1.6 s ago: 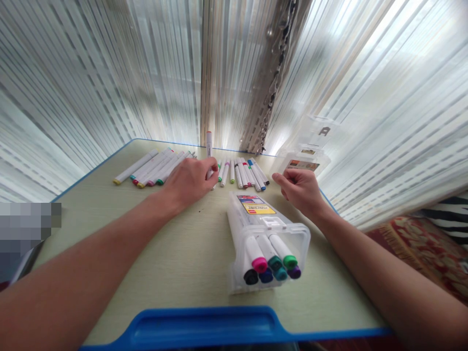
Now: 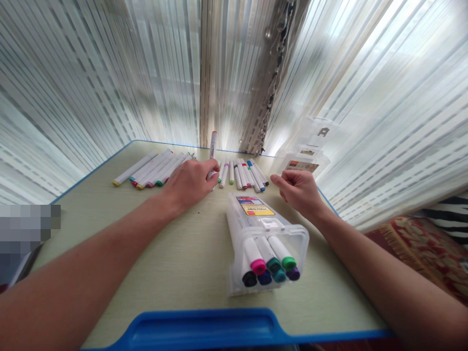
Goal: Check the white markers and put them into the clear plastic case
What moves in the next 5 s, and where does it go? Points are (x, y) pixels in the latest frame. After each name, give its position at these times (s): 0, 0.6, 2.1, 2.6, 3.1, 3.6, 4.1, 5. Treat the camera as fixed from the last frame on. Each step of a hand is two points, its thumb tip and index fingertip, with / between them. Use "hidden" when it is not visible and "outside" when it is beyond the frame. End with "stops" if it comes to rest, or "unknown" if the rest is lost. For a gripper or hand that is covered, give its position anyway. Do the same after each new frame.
white marker with reddish ends: (212, 156) (212, 157) (214, 160) (214, 160) (216, 161) (218, 163) stops
left hand: (217, 175)/(217, 174) (217, 176)/(218, 175) (219, 177)/(218, 176) (220, 178)/(219, 178) (222, 179)/(220, 178) (224, 180)/(222, 180) stops

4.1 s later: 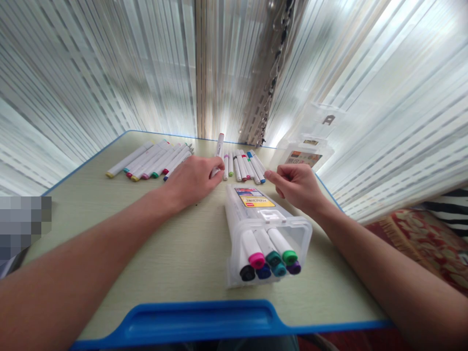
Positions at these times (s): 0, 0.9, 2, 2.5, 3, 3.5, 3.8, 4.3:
white marker with reddish ends: (218, 155) (218, 155) (219, 159) (222, 163) stops
left hand: (223, 172)/(222, 173) (224, 173)/(222, 173) (224, 175)/(224, 174) (227, 178)/(228, 177) stops
right hand: (264, 173)/(285, 190) (264, 174)/(285, 191) (264, 177)/(282, 193) (264, 177)/(282, 193) (261, 177)/(282, 194) (259, 178)/(282, 194) stops

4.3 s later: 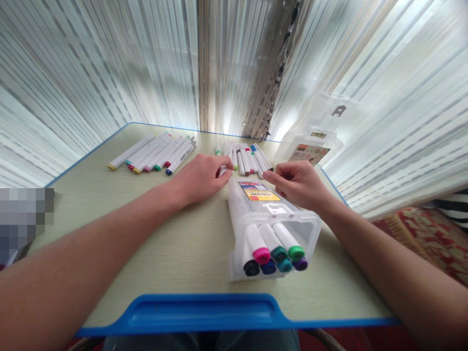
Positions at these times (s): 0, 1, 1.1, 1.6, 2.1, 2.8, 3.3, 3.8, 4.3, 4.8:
white marker with reddish ends: (224, 159) (225, 158) (225, 158) (224, 159) (237, 149) (258, 155) (261, 151) (263, 147) (271, 147) (269, 155)
left hand: (232, 173)/(232, 173) (232, 172)/(232, 173) (232, 172)/(232, 173) (232, 171)/(232, 172) (228, 166)/(238, 149) (231, 163)/(237, 158) (237, 156)/(241, 150) (232, 152)/(240, 144) (225, 152)/(240, 142) (228, 161)/(230, 161)
right hand: (262, 174)/(284, 191) (263, 174)/(283, 192) (263, 174)/(283, 192) (263, 173)/(283, 190) (263, 172)/(282, 191) (285, 148)/(284, 147) (292, 145)/(287, 151) (302, 140)/(293, 149) (323, 143)/(307, 147) (334, 144)/(310, 147)

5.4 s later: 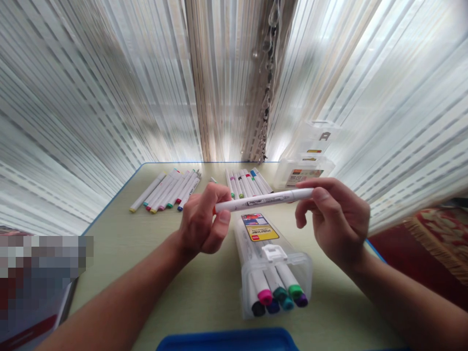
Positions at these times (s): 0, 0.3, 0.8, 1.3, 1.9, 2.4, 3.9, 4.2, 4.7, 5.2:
white marker with reddish ends: (264, 200) (261, 199) (261, 200) (267, 211) (263, 208) (265, 198) (257, 190) stops
left hand: (229, 212)/(232, 208) (229, 211)/(230, 207) (229, 210)/(231, 208) (240, 213)/(242, 214) (237, 203)/(238, 212) (234, 199)/(233, 211) (222, 187)/(222, 210) (217, 184)/(219, 210) (221, 188)/(222, 206) (225, 186)/(220, 210)
right hand: (315, 189)/(300, 189) (310, 188)/(296, 190) (307, 189)/(296, 193) (300, 197)/(289, 206) (295, 193)/(286, 205) (304, 181)/(291, 195) (297, 186)/(293, 187) (290, 190)/(289, 189) (288, 186)/(280, 188) (287, 189)/(282, 187)

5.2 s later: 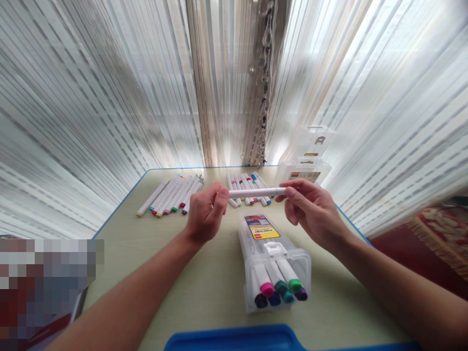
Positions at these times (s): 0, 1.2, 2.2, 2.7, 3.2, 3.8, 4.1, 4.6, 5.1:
white marker with reddish ends: (255, 193) (261, 210) (254, 206) (254, 202) (254, 202) (253, 207) stops
left hand: (227, 189)/(223, 212) (251, 212)/(228, 223) (249, 204)/(233, 216) (242, 199)/(235, 210) (239, 198)/(235, 213) (240, 199)/(236, 215) (240, 200)/(235, 216) stops
right hand: (286, 190)/(281, 189) (263, 215)/(276, 211) (272, 198)/(273, 211) (275, 196)/(276, 208) (274, 197)/(276, 209) (270, 202)/(273, 214) (268, 204)/(273, 216) (268, 206)/(275, 222) (268, 205)/(278, 224)

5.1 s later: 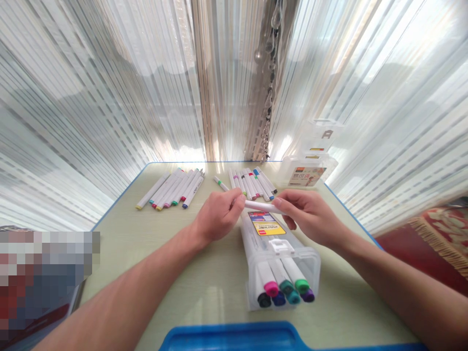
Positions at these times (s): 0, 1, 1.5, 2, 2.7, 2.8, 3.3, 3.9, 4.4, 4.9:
right hand: (272, 200)/(281, 219) (270, 209)/(271, 219) stops

